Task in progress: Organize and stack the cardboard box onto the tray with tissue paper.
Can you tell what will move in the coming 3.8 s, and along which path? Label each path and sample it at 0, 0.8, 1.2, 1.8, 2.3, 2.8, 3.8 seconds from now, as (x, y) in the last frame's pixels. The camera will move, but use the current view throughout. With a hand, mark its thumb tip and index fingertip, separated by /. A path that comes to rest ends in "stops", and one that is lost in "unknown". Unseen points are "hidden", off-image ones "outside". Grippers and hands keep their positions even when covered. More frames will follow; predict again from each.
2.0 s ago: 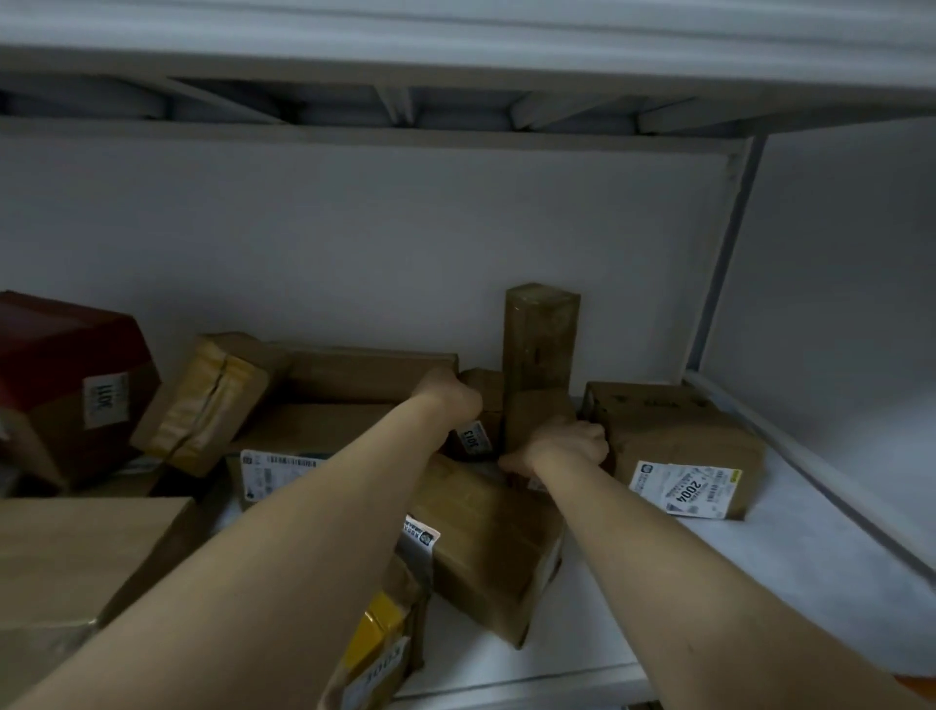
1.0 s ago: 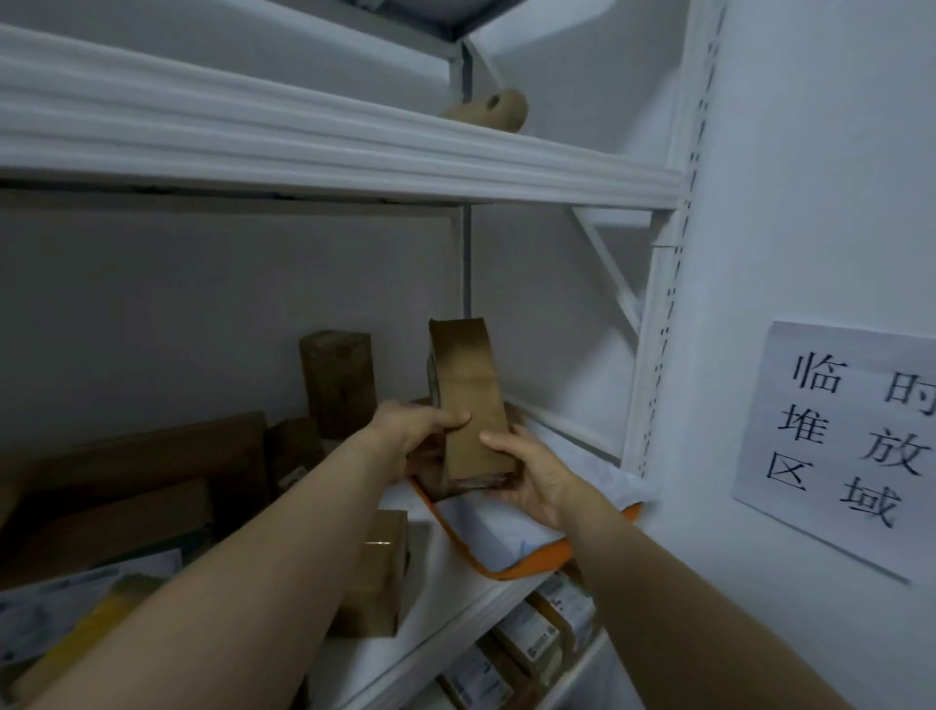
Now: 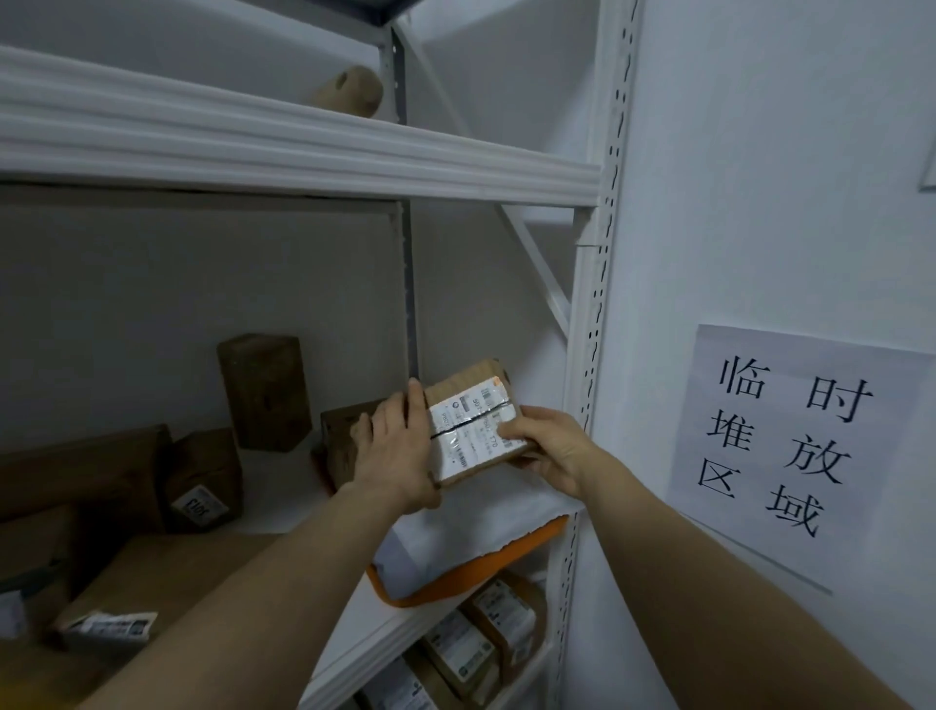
slim cardboard box with split white label: (465, 422) (477, 420) (505, 403) (487, 386) (460, 406) (458, 397) (450, 426)
medium brown box with barcode sticker: (168, 586) (168, 586) (168, 586) (168, 586) (168, 586) (168, 586) (160, 633)
left hand: (448, 492)/(411, 375) (428, 440)/(417, 354) (374, 439)/(367, 423) (393, 449)/(392, 421) (403, 421)/(397, 415) (367, 447)/(372, 422) (87, 557)/(101, 550)
right hand: (495, 441)/(494, 424) (503, 454)/(505, 405) (509, 429)/(530, 417) (483, 422)/(524, 410) (453, 451)/(478, 441) (468, 418)/(483, 409) (209, 653)/(230, 538)

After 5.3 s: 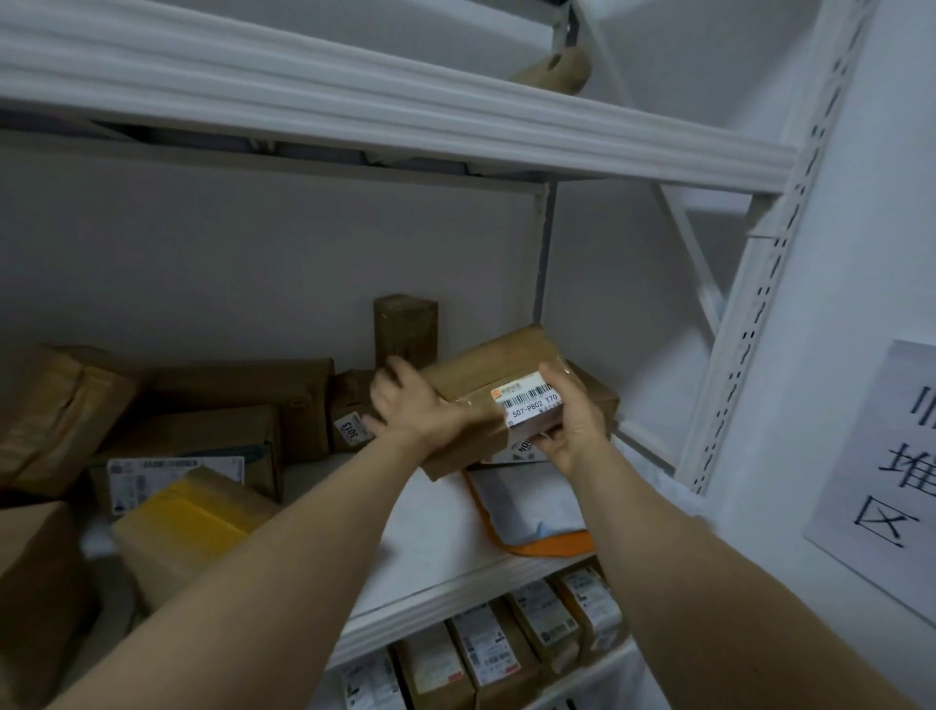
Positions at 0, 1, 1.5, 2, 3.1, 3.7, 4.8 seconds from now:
medium brown box with barcode sticker: (490, 398) (462, 384) (471, 373) (466, 367) (455, 350) (459, 339) (584, 351)
left hand: (494, 407)/(390, 355) (476, 378)/(412, 362) (474, 373)/(442, 351) (479, 374)/(449, 352) (461, 385)/(424, 375) (476, 381)/(456, 369) (520, 399)/(514, 398)
right hand: (530, 373)/(534, 381) (474, 437)/(524, 372) (461, 425)/(516, 363) (473, 419)/(525, 361) (479, 409)/(520, 349) (493, 369)/(495, 367) (612, 335)/(613, 357)

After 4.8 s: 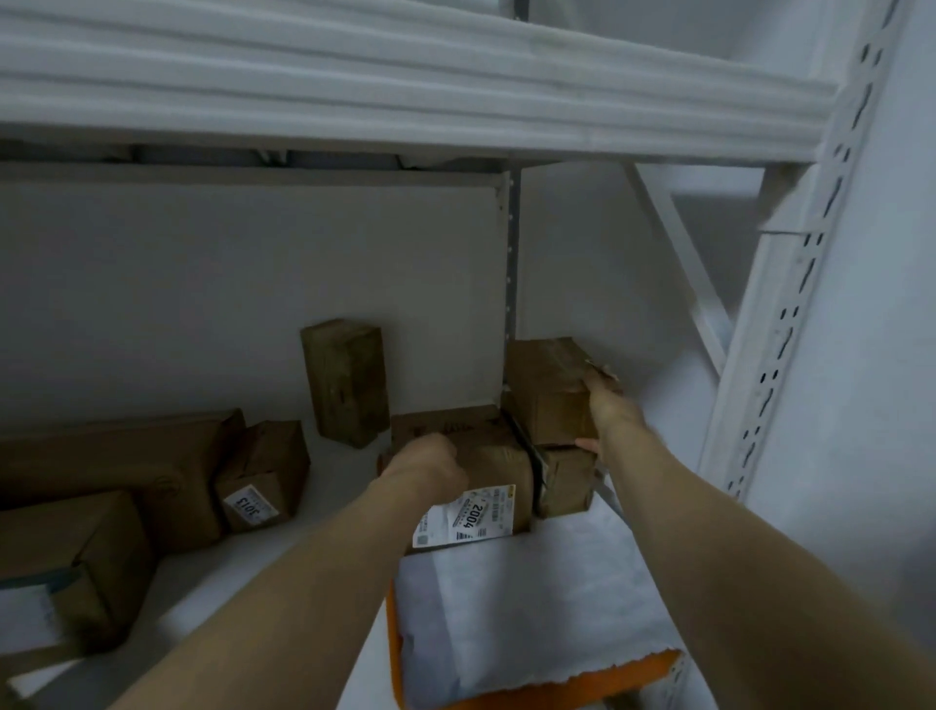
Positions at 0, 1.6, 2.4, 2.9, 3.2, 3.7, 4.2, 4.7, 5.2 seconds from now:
cardboard box with yellow tape, label 3003: hidden outside (161, 577) (311, 565) (362, 530) (479, 499) (489, 538) (473, 541) (470, 539)
left hand: (454, 468)/(451, 462) outside outside (231, 515)/(231, 537) (297, 497)/(292, 499) (388, 507)/(393, 495) (430, 518)/(423, 543) (418, 524)/(403, 551) (362, 522)/(358, 550)
right hand: (581, 370)/(587, 395) outside (182, 532)/(169, 566) (355, 537)/(322, 572) (383, 575)/(390, 589) (532, 554)/(542, 453) (553, 563)/(534, 468) (546, 542)/(524, 480) (482, 494)/(475, 446)

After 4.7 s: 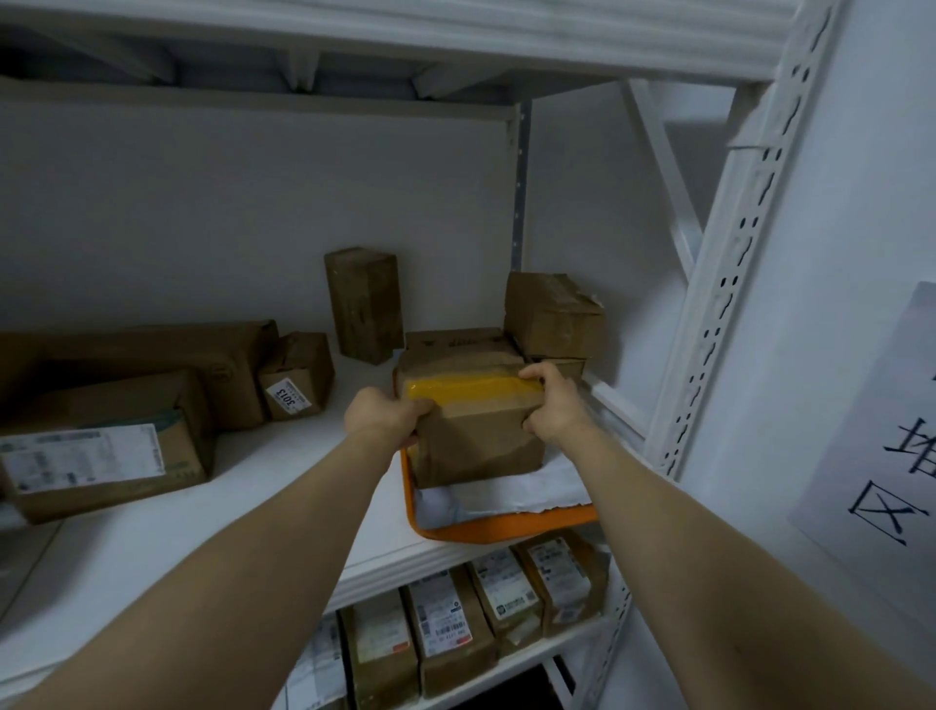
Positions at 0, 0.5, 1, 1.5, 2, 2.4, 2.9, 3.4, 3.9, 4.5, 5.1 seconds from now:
small cardboard box, label 3013: (295, 375) (295, 375) (295, 375) (291, 374) (303, 371) (328, 353) (304, 366) (282, 400) (272, 403) (260, 389) (267, 382)
left hand: (428, 396)/(416, 415) (383, 391)/(381, 408) (228, 396)/(230, 406) (205, 355)/(206, 358) (204, 351)/(203, 354) (210, 332)/(228, 338) (237, 343)/(235, 341) (200, 397)/(209, 377) (241, 426)/(204, 368) (207, 445)/(196, 352) (183, 412)/(190, 365)
right hand: (533, 422)/(518, 374) (481, 374)/(477, 338) (314, 391)/(310, 377) (276, 370)/(286, 342) (267, 385)/(297, 348) (357, 333)/(350, 344) (358, 362)/(305, 390) (309, 377)/(285, 406) (301, 405)/(274, 404) (296, 361)/(283, 395) (284, 367)/(291, 375)

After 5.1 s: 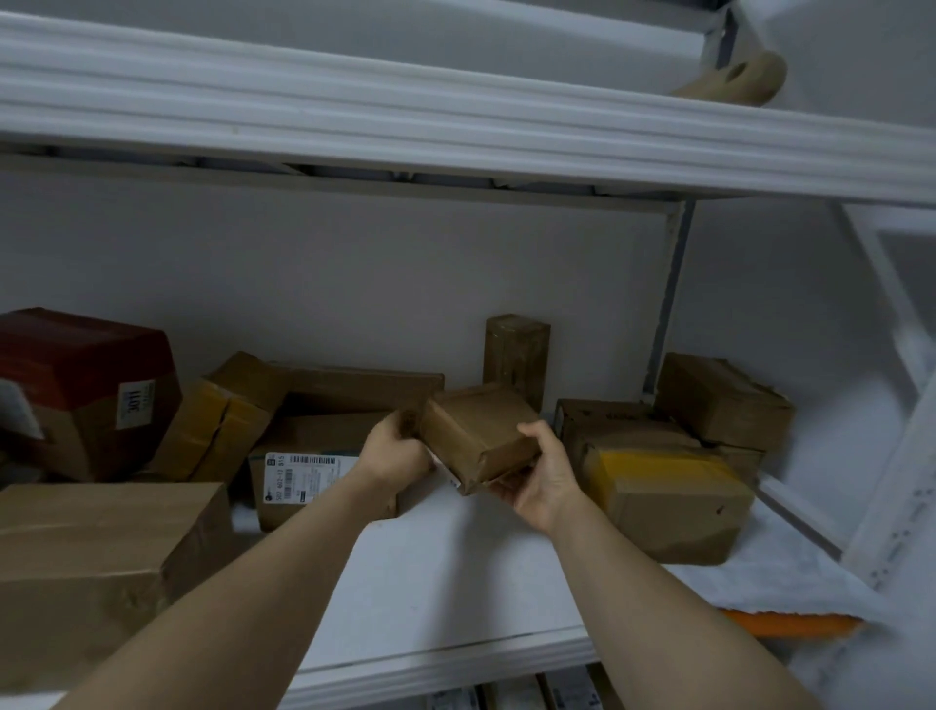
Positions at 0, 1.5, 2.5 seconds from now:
small cardboard box, label 3013: (478, 435) (474, 437) (709, 354)
left hand: (428, 454)/(425, 413) (452, 433)/(435, 396) (662, 361)/(675, 359)
right hand: (508, 425)/(499, 432) (504, 428)/(489, 435) (751, 343)/(762, 361)

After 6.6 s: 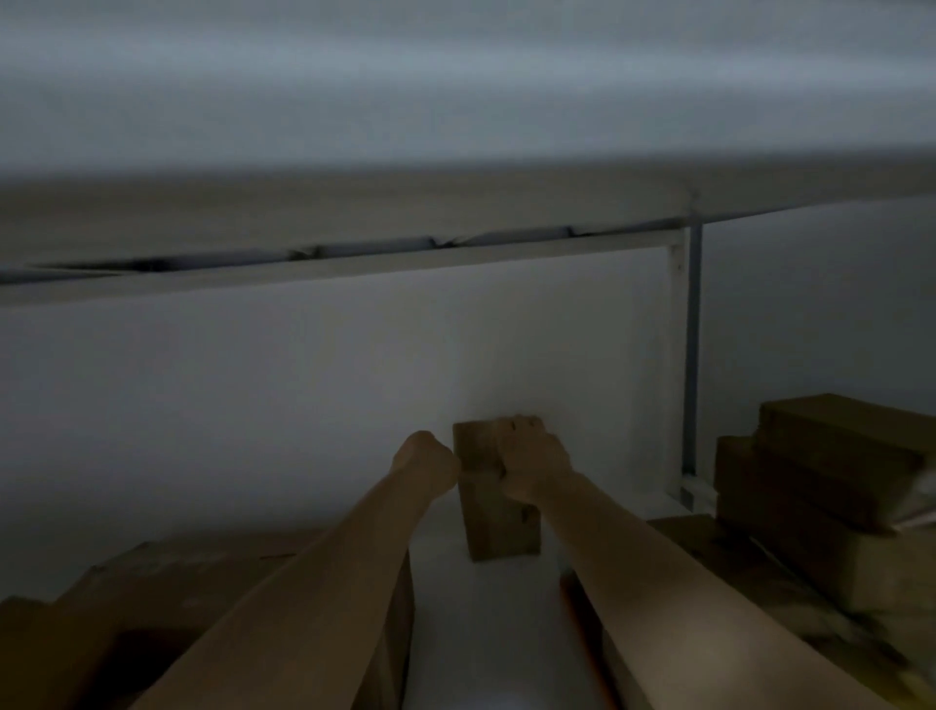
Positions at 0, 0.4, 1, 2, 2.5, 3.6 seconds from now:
tall clear-taped cardboard box: (497, 487) (501, 517) (503, 517) outside outside outside
right hand: (505, 478)/(501, 422) (517, 537)/(497, 432) (543, 491)/(560, 524) outside outside outside

